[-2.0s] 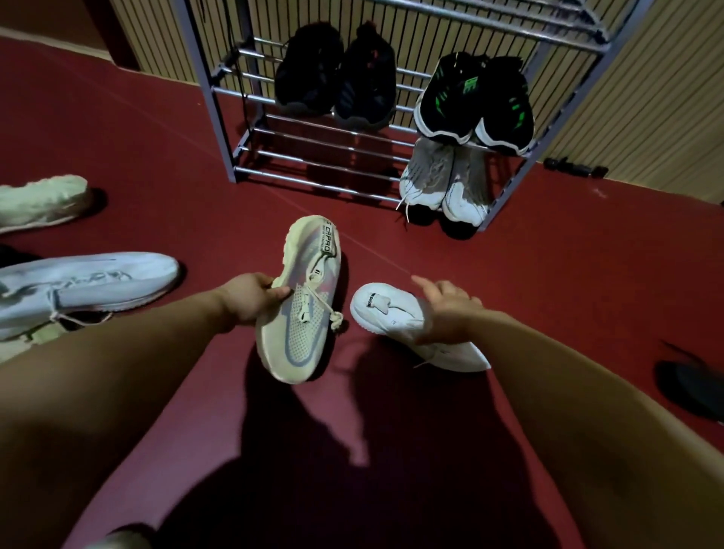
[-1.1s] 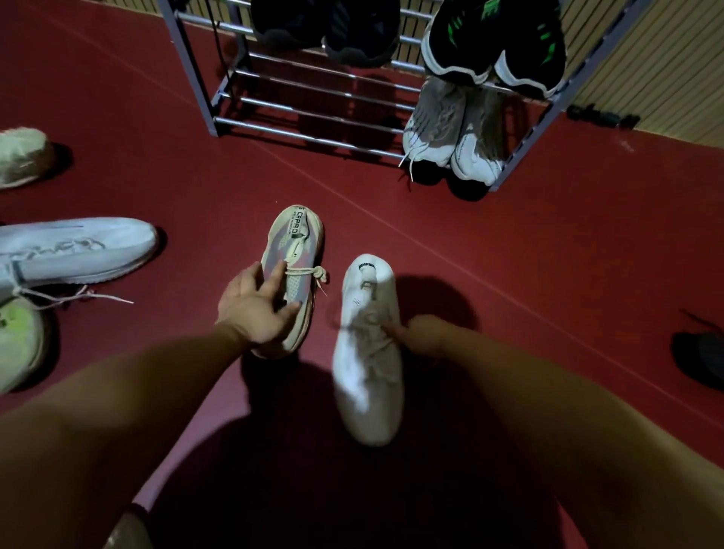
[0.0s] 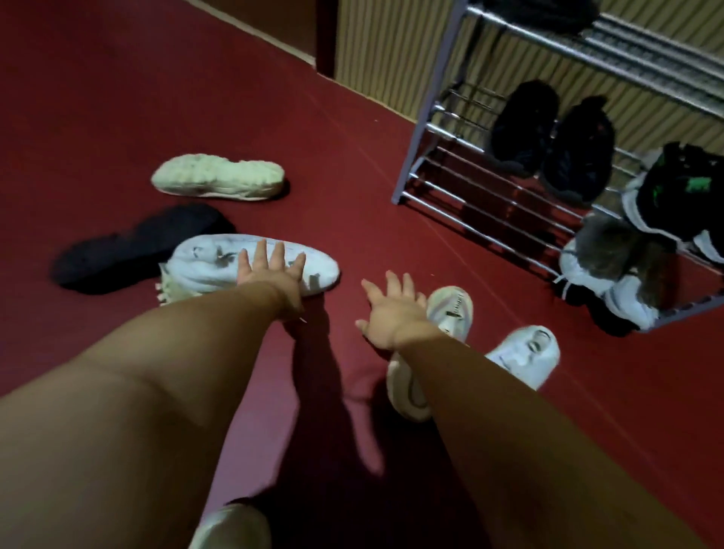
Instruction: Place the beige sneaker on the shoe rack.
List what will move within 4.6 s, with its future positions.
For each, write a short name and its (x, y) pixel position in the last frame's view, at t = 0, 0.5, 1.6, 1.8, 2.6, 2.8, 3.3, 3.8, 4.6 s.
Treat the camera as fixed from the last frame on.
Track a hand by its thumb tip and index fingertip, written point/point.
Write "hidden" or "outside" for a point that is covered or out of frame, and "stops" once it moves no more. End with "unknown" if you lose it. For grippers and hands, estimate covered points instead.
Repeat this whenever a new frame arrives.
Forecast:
white sneaker: (523, 358) (523, 358) (523, 358) (523, 358) (523, 358) (523, 358) (542, 395) (537, 387) (570, 355)
white sneaker: (251, 265) (251, 265) (252, 263) (269, 266) (542, 396) (577, 435) (553, 430) (567, 433) (649, 406)
left hand: (306, 307)/(300, 250) (292, 304)/(294, 256) (305, 291)/(307, 243) (309, 287)/(312, 242) (555, 419)/(591, 457) (581, 442)/(621, 470) (495, 441)/(509, 369) (504, 439)/(510, 367) (567, 407)/(534, 329)
right hand: (357, 316)/(366, 274) (328, 355)/(334, 319) (352, 352)/(357, 315) (370, 345)/(371, 305) (626, 434)/(664, 425) (642, 467)/(671, 474) (505, 446)/(573, 431) (527, 452)/(584, 437) (586, 420)/(650, 406)

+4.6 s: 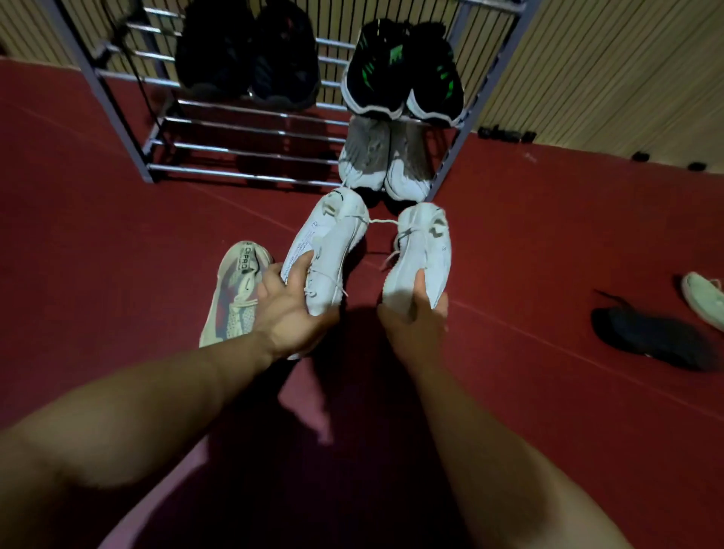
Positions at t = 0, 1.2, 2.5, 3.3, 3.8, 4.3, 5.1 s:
beige sneaker with grey and pink stripes: (236, 297) (236, 297) (236, 297) (276, 316) (272, 355) stops
white sneaker: (322, 258) outside outside stops
white sneaker: (417, 266) outside outside outside outside hidden hidden
left hand: (340, 305)/(306, 249) outside (320, 170)/(263, 104) (283, 338)/(262, 272) (107, 307)/(93, 240) outside outside
right hand: (376, 305)/(418, 265) outside (394, 117)/(427, 75) (341, 260)/(361, 218) (162, 233)/(178, 174) (40, 290)/(43, 239) (17, 310)/(18, 261)

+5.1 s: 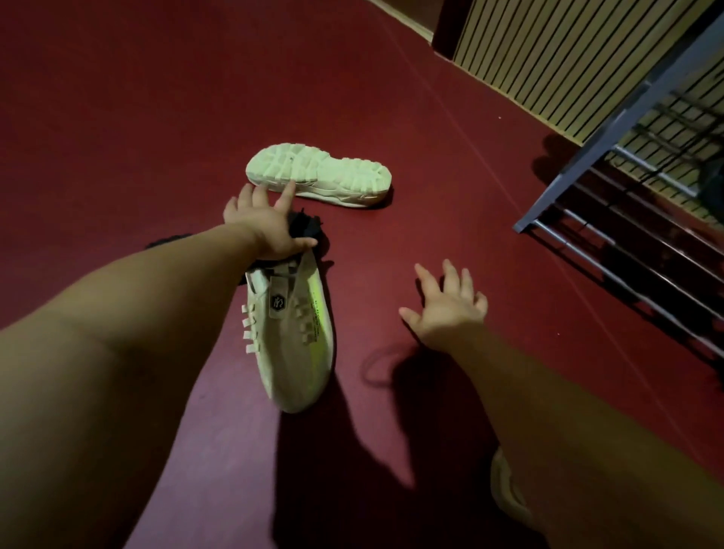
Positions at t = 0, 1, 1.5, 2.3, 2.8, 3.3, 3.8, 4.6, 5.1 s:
beige sneaker with grey and pink stripes: (511, 489) (511, 489) (511, 489) (511, 489) (556, 483) (646, 527) (667, 516) (445, 396) (465, 404)
beige sneaker with grey and pink stripes: (319, 175) (376, 167) (626, 268) (553, 403) (516, 404) (498, 395) (546, 453) (565, 435) (583, 444)
left hand: (317, 237)/(292, 174) (391, 189)/(387, 121) outside/(717, 253) (600, 315)/(536, 310) (565, 479)/(514, 355) (504, 448)/(516, 345) (537, 467)/(550, 391) (460, 363)/(428, 323) (508, 510)/(489, 395)
right hand: (400, 304)/(417, 260) (386, 283)/(406, 235) (589, 326)/(639, 275) (588, 406)/(625, 405) outside/(582, 454) outside/(644, 498) outside/(627, 511) (482, 465)/(482, 442) (549, 542)/(565, 475)

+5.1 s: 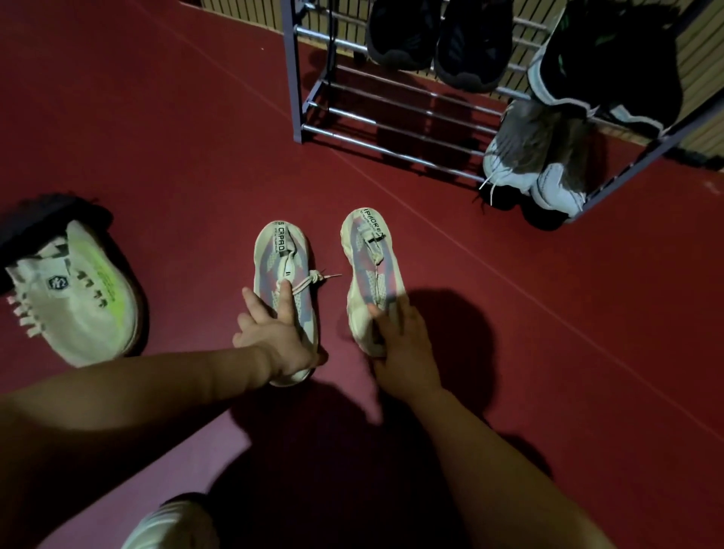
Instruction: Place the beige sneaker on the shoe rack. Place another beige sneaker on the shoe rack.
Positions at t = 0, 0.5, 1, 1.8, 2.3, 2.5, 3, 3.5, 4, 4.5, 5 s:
beige sneaker with grey and pink stripes: (285, 297) (306, 261) (305, 248) outside outside outside outside outside stops
beige sneaker with grey and pink stripes: (374, 281) (378, 263) (392, 254) outside outside outside outside outside stops
cream sneaker with neon green accent: (77, 297) (77, 297) (77, 297) (77, 297) (77, 297) (77, 297) (77, 297) (77, 297) (77, 297) (31, 290) (69, 272)
left hand: (331, 354)/(286, 276) (327, 324)/(297, 253) (322, 299)/(296, 248) (462, 41)/outside outside outside outside outside (244, 166)/(197, 91) (156, 313)/(82, 270) (175, 273)/(115, 254)
right hand: (373, 362)/(374, 311) (352, 322)/(381, 280) (375, 307)/(401, 270) (519, 108)/(606, 25) outside outside outside outside (320, 167)/(347, 87) (244, 266)/(251, 201) (280, 253)/(290, 197)

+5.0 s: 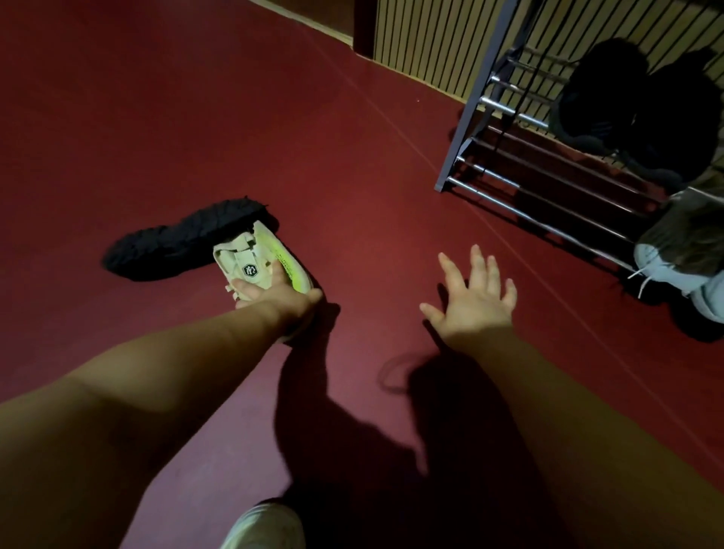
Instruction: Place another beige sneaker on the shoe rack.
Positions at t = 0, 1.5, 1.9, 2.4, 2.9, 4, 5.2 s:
cream sneaker with neon green accent: (267, 277) (602, 408) (577, 463) stops
left hand: (319, 289)/(274, 259) (600, 413)/(594, 358) outside outside outside outside outside
right hand: (422, 298)/(443, 249) outside outside outside outside outside outside

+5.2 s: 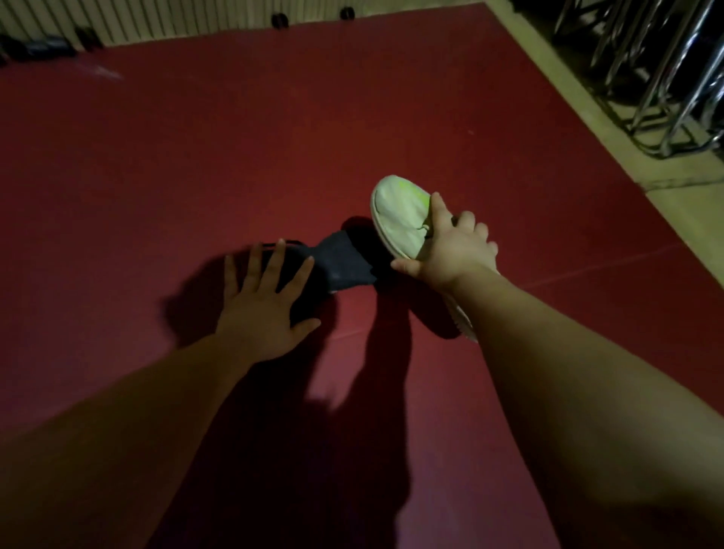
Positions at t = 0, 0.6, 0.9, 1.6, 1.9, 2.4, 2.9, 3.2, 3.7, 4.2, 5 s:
cream sneaker with neon green accent: (424, 249) (54, 374) outside outside outside outside hidden hidden hidden hidden hidden
left hand: (322, 320)/(301, 253) outside outside outside outside outside unknown
right hand: (392, 262)/(438, 189) (31, 431)/(73, 237) outside outside outside outside unknown

